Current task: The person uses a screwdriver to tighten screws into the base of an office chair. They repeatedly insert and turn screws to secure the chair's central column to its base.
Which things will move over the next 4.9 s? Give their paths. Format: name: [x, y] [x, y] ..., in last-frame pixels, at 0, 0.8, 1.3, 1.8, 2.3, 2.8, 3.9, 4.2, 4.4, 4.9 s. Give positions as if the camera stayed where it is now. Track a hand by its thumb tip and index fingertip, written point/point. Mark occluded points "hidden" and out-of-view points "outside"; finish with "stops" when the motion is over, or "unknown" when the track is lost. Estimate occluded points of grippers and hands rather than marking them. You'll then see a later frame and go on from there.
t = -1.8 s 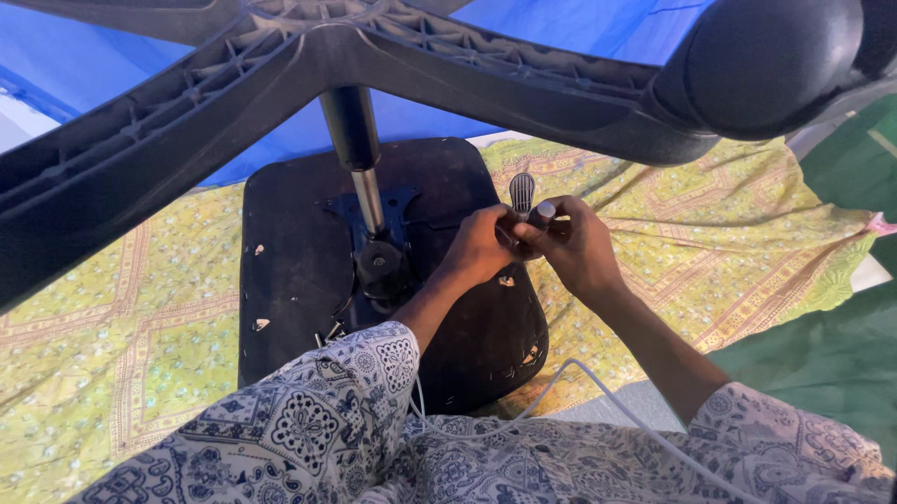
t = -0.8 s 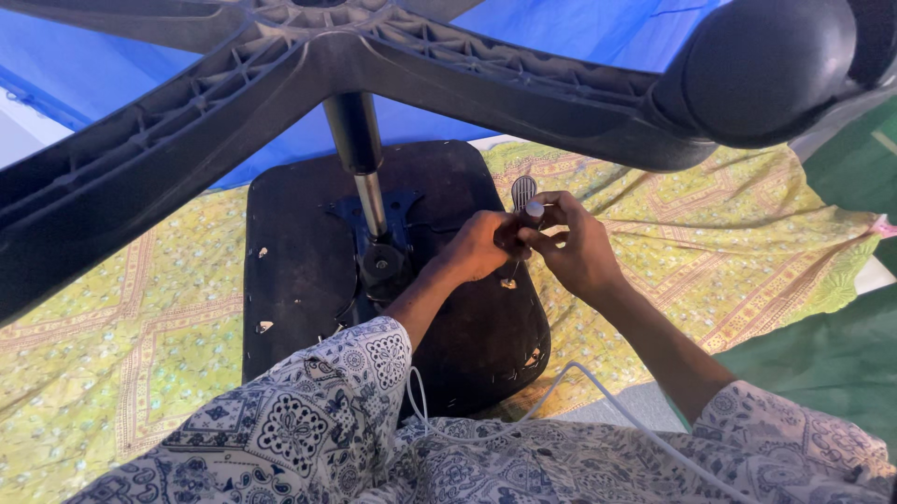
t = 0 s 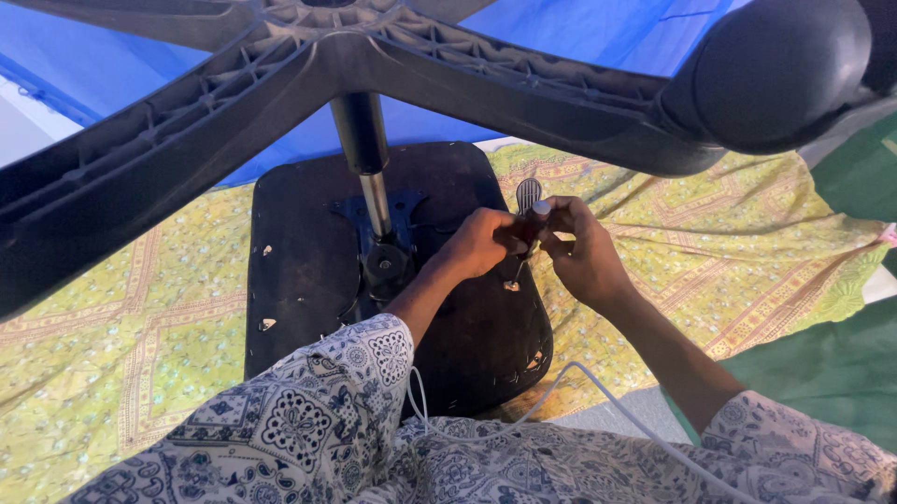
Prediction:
left hand: [512, 248]/[527, 238] [528, 250]/[521, 231] [525, 253]/[534, 238] [532, 255]/[535, 235] [528, 251]/[526, 236] [529, 246]/[533, 236] [542, 257]/[535, 234] [533, 246]/[539, 233] stops
right hand: [542, 233]/[544, 208] [523, 239]/[537, 210] [530, 236]/[539, 209] [530, 231]/[551, 212] [539, 232]/[542, 199] [532, 227]/[537, 211] [529, 233]/[548, 214] [537, 233]/[539, 211] stops

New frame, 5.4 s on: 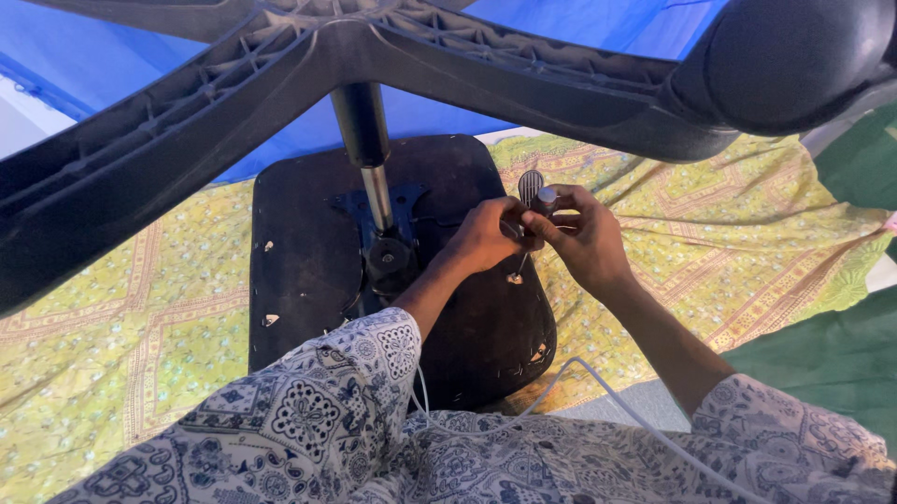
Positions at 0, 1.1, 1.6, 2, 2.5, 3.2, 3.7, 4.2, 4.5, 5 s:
left hand: [537, 243]/[527, 223] [534, 241]/[537, 226] [534, 240]/[531, 225] [535, 249]/[523, 229] [532, 241]/[535, 228] [539, 235]/[529, 221] [542, 231]/[548, 222] [541, 239]/[535, 227] stops

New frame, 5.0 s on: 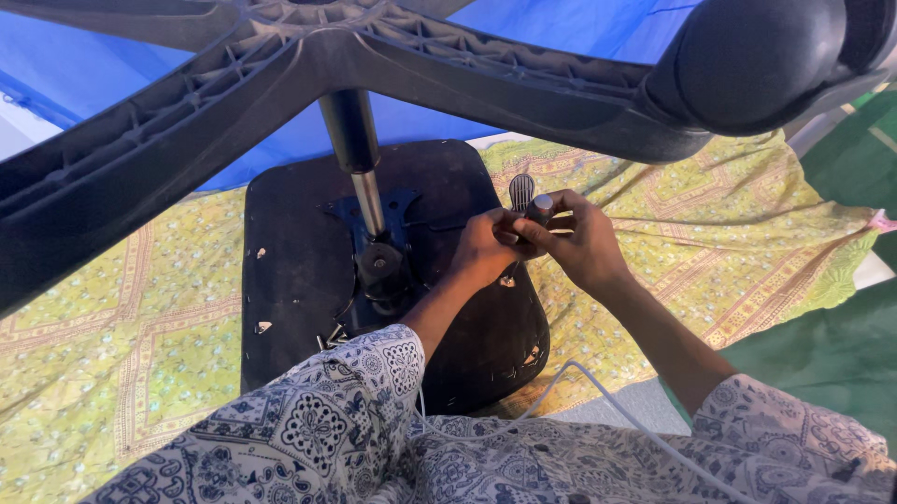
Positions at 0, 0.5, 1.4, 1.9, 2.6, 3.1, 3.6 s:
left hand: [537, 250]/[526, 226] [523, 245]/[529, 232] [535, 252]/[525, 228] [534, 244]/[529, 226] [537, 245]/[532, 229] [519, 233]/[529, 232] [535, 247]/[531, 232]

